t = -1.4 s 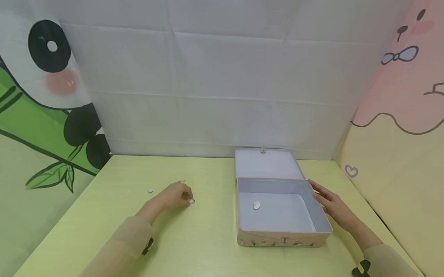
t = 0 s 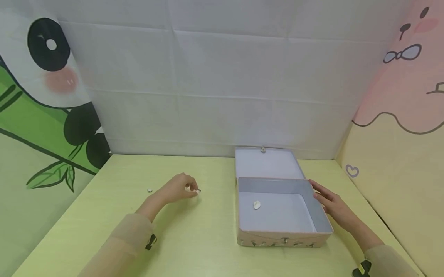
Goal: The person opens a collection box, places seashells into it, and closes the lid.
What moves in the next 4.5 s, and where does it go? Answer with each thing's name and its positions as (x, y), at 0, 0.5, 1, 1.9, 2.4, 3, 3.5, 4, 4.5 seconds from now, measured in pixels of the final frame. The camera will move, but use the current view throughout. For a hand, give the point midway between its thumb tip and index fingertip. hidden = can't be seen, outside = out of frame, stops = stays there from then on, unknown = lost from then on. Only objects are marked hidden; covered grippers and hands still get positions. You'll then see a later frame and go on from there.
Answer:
small white seashell: (198, 192) (204, 184) (213, 179) (238, 170) (249, 172) (255, 187) (257, 193) (241, 204) (241, 204)
left hand: (191, 192) (197, 186) (206, 182) (230, 170) (241, 172) (248, 186) (250, 193) (249, 191) (244, 189)

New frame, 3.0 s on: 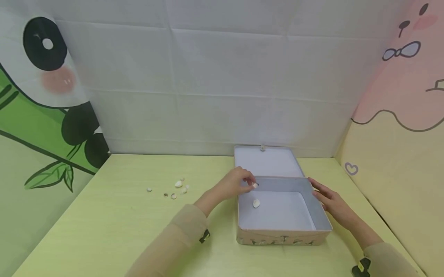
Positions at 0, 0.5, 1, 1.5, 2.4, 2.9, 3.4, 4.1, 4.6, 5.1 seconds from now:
small white seashell: (255, 185) (257, 192) (240, 202) stops
left hand: (248, 185) (249, 192) (248, 190) (243, 188) (220, 181) (204, 182) (188, 184) (177, 186) (179, 189) (180, 192)

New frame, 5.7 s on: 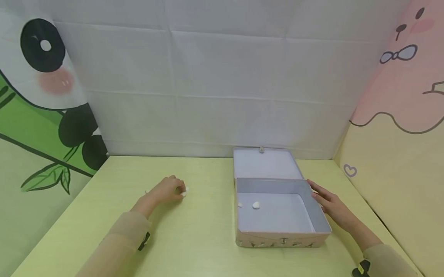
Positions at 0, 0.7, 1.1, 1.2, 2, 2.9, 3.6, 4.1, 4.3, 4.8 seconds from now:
round cream seashell: (184, 194) (185, 191) (188, 188) (188, 186) (200, 175) (220, 169) (236, 172) (245, 175) (249, 178) (255, 189)
left hand: (178, 194) (179, 190) (183, 187) (183, 186) (195, 175) (215, 168) (230, 172) (238, 176) (242, 179) (248, 189)

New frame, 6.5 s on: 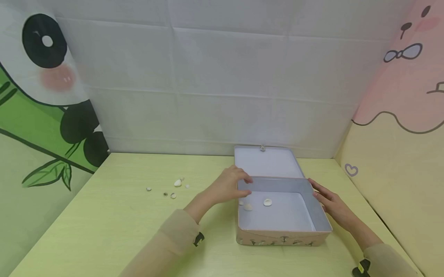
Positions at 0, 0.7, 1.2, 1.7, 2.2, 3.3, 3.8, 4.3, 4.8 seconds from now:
round white seashell: (173, 195) hidden hidden hidden hidden (174, 196) (173, 196) (175, 192) (179, 188)
left hand: (245, 188) (226, 185) (210, 183) (190, 182) (176, 186) (168, 195) (169, 196) (170, 192) (173, 188)

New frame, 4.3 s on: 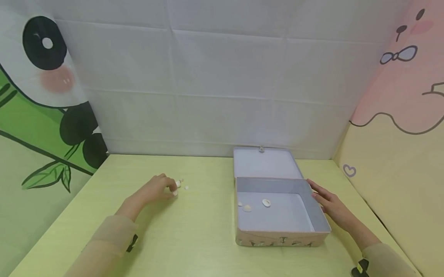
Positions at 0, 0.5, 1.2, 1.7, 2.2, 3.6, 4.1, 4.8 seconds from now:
round white seashell: (175, 193) (178, 189) (185, 183) (193, 178) (202, 176) (236, 182) (246, 188) (251, 196)
left hand: (170, 193) (172, 189) (180, 183) (187, 179) (197, 176) (229, 182) (240, 189) (245, 195)

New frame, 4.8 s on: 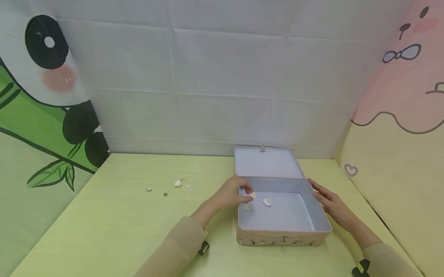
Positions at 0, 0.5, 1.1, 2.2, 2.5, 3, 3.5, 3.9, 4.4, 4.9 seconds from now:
left hand: (246, 195) (244, 192) (230, 186) (196, 177) (185, 177) (167, 177) (152, 178) (144, 182) (142, 187) (145, 188)

